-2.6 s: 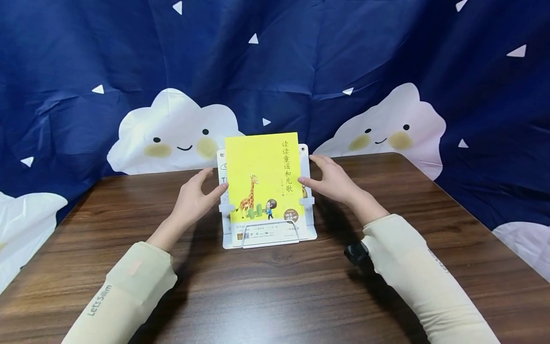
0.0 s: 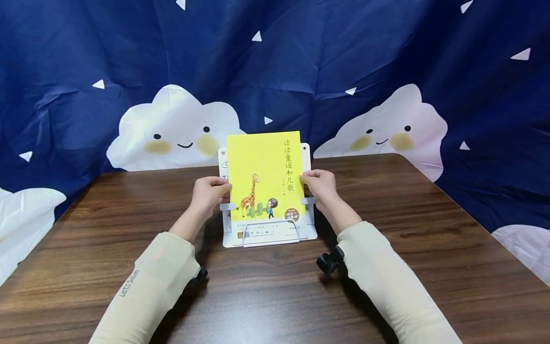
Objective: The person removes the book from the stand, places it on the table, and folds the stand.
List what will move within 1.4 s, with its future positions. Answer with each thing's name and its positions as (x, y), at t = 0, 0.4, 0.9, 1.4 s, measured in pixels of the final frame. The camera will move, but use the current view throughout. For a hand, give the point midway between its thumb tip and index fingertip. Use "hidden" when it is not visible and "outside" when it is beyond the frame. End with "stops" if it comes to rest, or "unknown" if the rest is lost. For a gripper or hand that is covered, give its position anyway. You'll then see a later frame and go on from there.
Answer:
yellow children's book: (266, 184) (264, 179) (265, 170) (264, 156)
left hand: (238, 184) (236, 180) (235, 169) (234, 158)
right hand: (306, 177) (306, 173) (306, 164) (308, 152)

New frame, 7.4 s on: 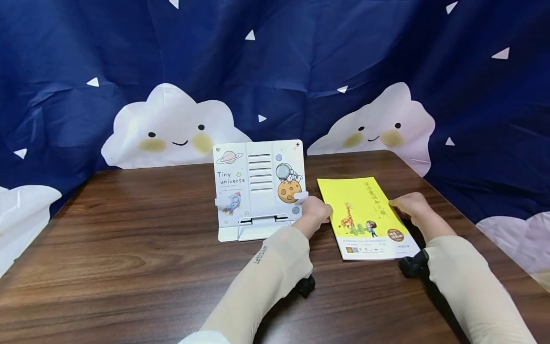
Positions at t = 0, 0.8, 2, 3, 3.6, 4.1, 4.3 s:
left hand: (333, 211) (334, 211) (318, 193) (264, 178) (232, 181) (215, 184) (215, 186)
right hand: (396, 205) (395, 202) (382, 179) (335, 170) (320, 176) (315, 178) (313, 178)

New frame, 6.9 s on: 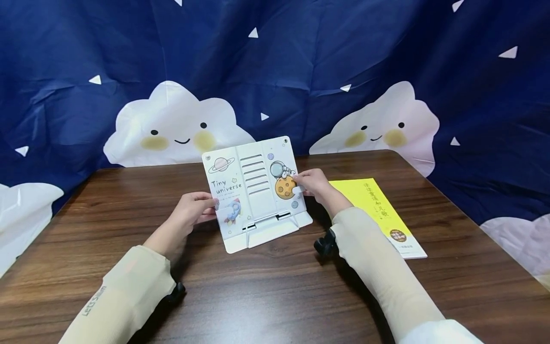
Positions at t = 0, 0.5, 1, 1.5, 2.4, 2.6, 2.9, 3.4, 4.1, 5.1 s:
left hand: (224, 202) (227, 207) (231, 213) (237, 218) (254, 224) (258, 226) (262, 228) (269, 228) (273, 230) (262, 232)
right hand: (299, 179) (296, 176) (292, 172) (286, 169) (277, 166) (275, 167) (273, 167) (268, 167) (264, 168) (276, 163)

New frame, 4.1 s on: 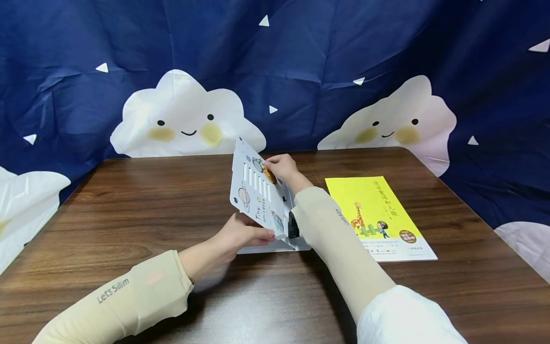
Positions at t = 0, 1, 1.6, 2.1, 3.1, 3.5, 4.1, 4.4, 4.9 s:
white folding book stand with space cartoons: (263, 196) (264, 197) (264, 197) (264, 197) (263, 197) (263, 197) (267, 197) (270, 197) (279, 196)
left hand: (280, 227) (269, 229) (245, 202) (249, 195) (262, 208) (262, 207) (259, 199) unknown
right hand: (271, 163) (284, 158) (283, 162) (280, 185) (268, 214) (268, 214) (275, 210) (281, 208) (292, 205)

